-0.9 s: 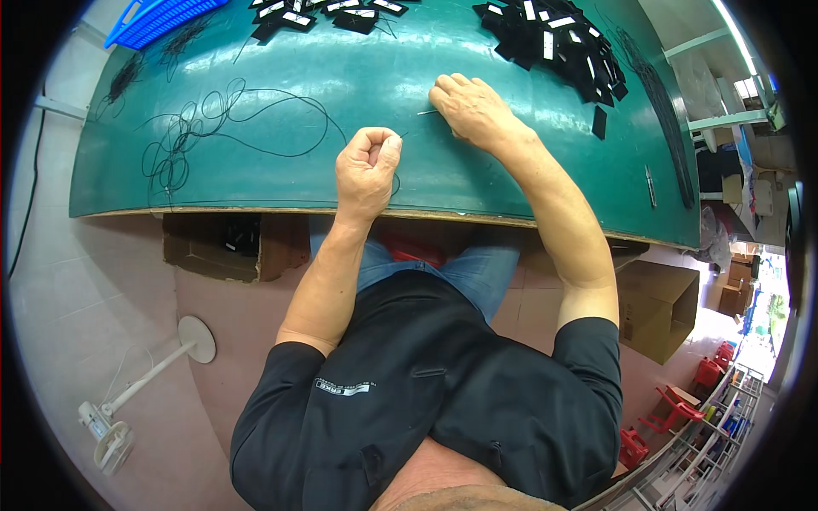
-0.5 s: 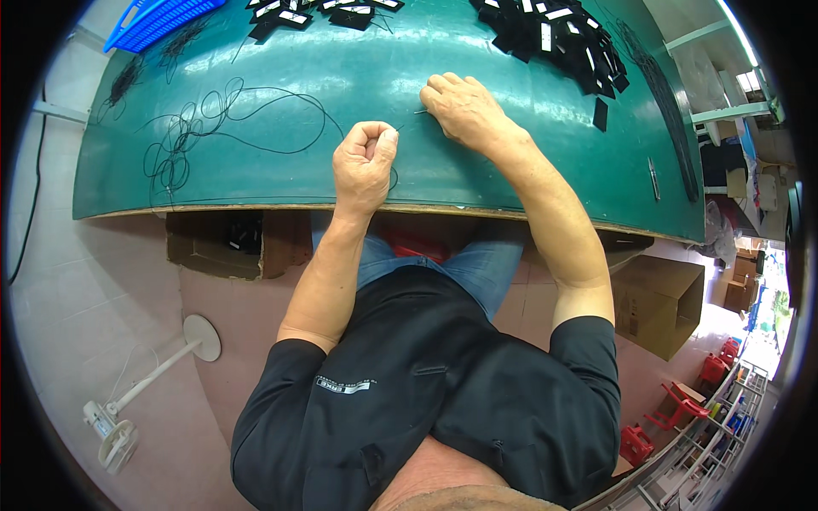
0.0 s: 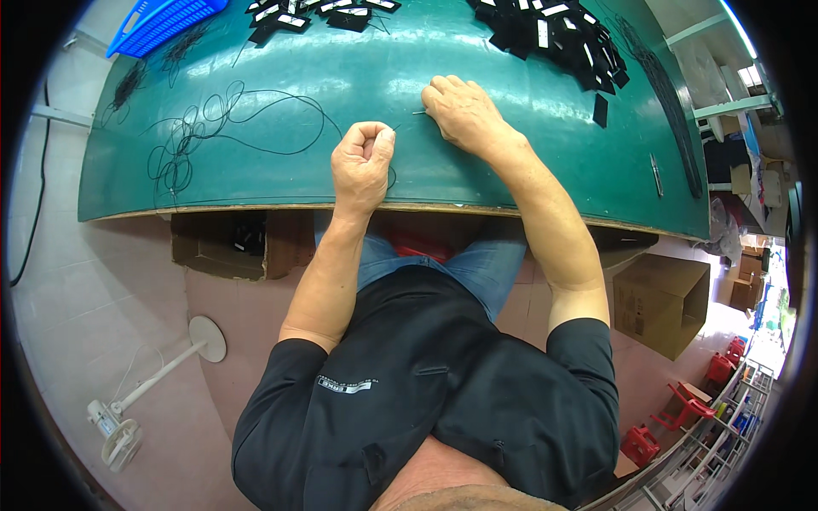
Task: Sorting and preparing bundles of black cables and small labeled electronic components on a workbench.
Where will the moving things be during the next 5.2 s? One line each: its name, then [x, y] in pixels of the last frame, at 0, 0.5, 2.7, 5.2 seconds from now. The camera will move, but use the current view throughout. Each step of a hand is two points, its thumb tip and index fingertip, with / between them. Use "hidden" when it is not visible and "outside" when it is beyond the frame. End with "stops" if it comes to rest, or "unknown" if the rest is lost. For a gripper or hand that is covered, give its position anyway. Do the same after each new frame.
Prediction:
small metal needle: [419, 112] [420, 121] [421, 133] [421, 131]
left hand: [390, 130]/[391, 133] [395, 132]/[397, 135] [411, 129]/[412, 132] unknown
right hand: [439, 113]/[434, 103] [433, 129]/[425, 121] [429, 134]/[422, 131] [430, 135]/[423, 132]

